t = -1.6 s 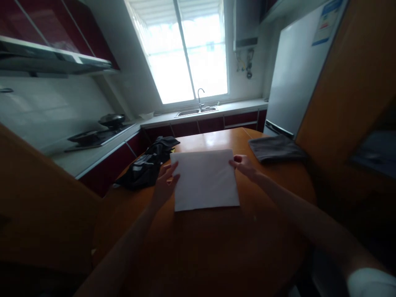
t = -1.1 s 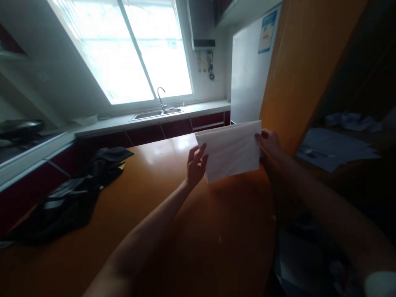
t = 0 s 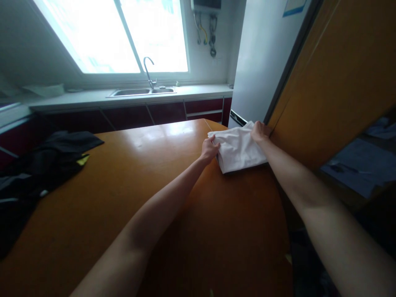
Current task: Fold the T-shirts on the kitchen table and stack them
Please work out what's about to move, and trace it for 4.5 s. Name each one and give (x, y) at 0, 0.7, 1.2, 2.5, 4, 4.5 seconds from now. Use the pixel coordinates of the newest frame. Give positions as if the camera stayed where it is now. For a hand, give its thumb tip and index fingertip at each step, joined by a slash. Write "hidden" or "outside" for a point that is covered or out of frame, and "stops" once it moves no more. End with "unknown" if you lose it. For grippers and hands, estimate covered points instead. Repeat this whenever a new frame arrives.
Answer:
black Nike T-shirt: (43, 163) (43, 163) (43, 163) (43, 163) (50, 184) (64, 177)
left hand: (220, 145)/(216, 135) (217, 148)/(214, 141) (230, 145)/(226, 138) (137, 225)/(138, 206) outside (40, 222)/(46, 208)
right hand: (254, 130)/(255, 129) (242, 135)/(245, 133) (237, 134)/(240, 131) (150, 215)/(146, 204) (156, 214)/(155, 201) (155, 214)/(155, 202)

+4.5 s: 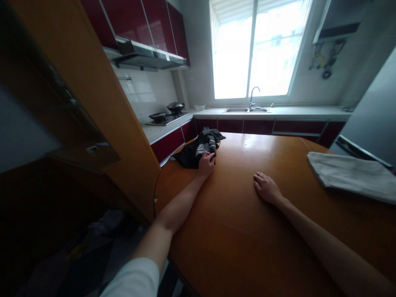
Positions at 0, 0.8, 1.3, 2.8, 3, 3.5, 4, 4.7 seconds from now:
black Nike T-shirt: (206, 146) (224, 157) (241, 167) (264, 204) (267, 213) (269, 218) (270, 223) (269, 222)
left hand: (214, 157)/(215, 153) (222, 165)/(223, 162) (237, 172)/(239, 165) (232, 167)/(233, 170) (231, 164)/(228, 171) (235, 167)/(233, 172) (229, 171)/(232, 163) (226, 170)/(221, 168)
right hand: (255, 182)/(253, 177) (250, 180)/(248, 181) (258, 176)/(255, 171) (281, 193)/(285, 195) (285, 188)/(296, 198) (280, 181)/(275, 173) (281, 183)/(286, 177) (286, 183)/(286, 176)

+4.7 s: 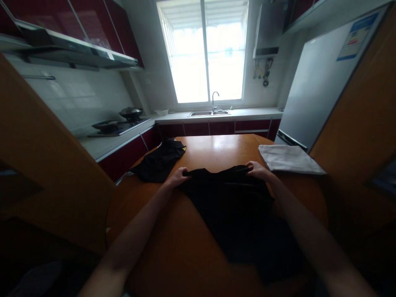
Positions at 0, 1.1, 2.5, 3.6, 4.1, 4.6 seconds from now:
black Nike T-shirt: (240, 214) (215, 110) (218, 178) (218, 197) hidden hidden
left hand: (193, 176)/(189, 175) (174, 93)/(179, 94) (188, 199)/(196, 191) (187, 213)/(195, 199) (196, 162)/(195, 159) (197, 163)/(197, 160)
right hand: (245, 177)/(245, 170) (265, 80)/(264, 79) (257, 203)/(253, 199) (254, 199)/(249, 194) unknown

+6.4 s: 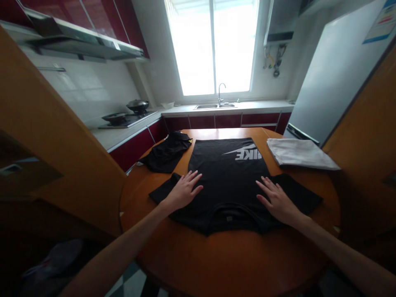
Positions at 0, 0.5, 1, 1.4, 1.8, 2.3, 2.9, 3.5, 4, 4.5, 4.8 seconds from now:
left hand: (201, 188)/(200, 176) (215, 182)/(212, 172) (220, 191)/(220, 179) (222, 197)/(222, 182) (217, 190)/(219, 180) (184, 172)/(186, 172) (186, 175)/(183, 178) (202, 176)/(202, 170) (207, 179)/(208, 172) (208, 179)/(208, 168) (211, 182)/(210, 172)
right hand: (259, 196)/(256, 183) (240, 178)/(239, 167) (229, 188)/(228, 177) (231, 186)/(231, 176) (233, 184)/(233, 174) (272, 170)/(267, 166) (273, 175)/(275, 177) (272, 173)/(273, 170) (249, 171)/(257, 163) (249, 171)/(254, 163) (248, 175)/(252, 168)

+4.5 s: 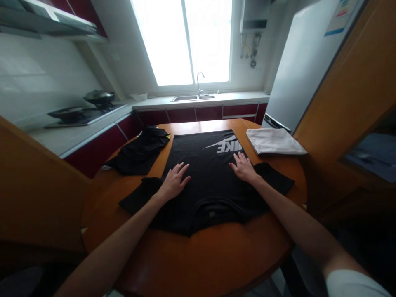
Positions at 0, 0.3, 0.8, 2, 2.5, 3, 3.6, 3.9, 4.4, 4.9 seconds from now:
left hand: (189, 177)/(188, 165) (192, 180)/(190, 169) (160, 173)/(160, 165) (154, 181)/(144, 187) (170, 167)/(171, 168) (179, 178)/(186, 176) (185, 180)/(188, 168) (187, 181)/(188, 169) (183, 192)/(178, 178) (190, 182)/(187, 172)
right hand: (229, 163)/(234, 155) (229, 168)/(233, 161) (229, 167)/(232, 160) (228, 169)/(230, 161) (226, 169)/(226, 163) (198, 214)/(188, 201) (197, 222)/(187, 208) (197, 221)/(188, 208) unknown

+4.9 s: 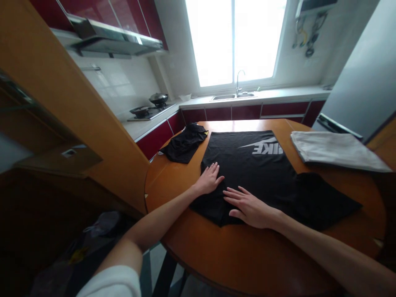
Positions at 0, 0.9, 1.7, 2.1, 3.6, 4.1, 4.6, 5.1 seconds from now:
left hand: (224, 176)/(221, 166) (217, 170)/(218, 162) (223, 179)/(221, 167) stops
right hand: (228, 214)/(221, 199) (231, 203)/(224, 194) (229, 211)/(223, 202) (229, 210)/(223, 201) (341, 186)/(343, 186) (326, 165)/(319, 165) (277, 187)/(277, 173) (271, 179)/(274, 167)

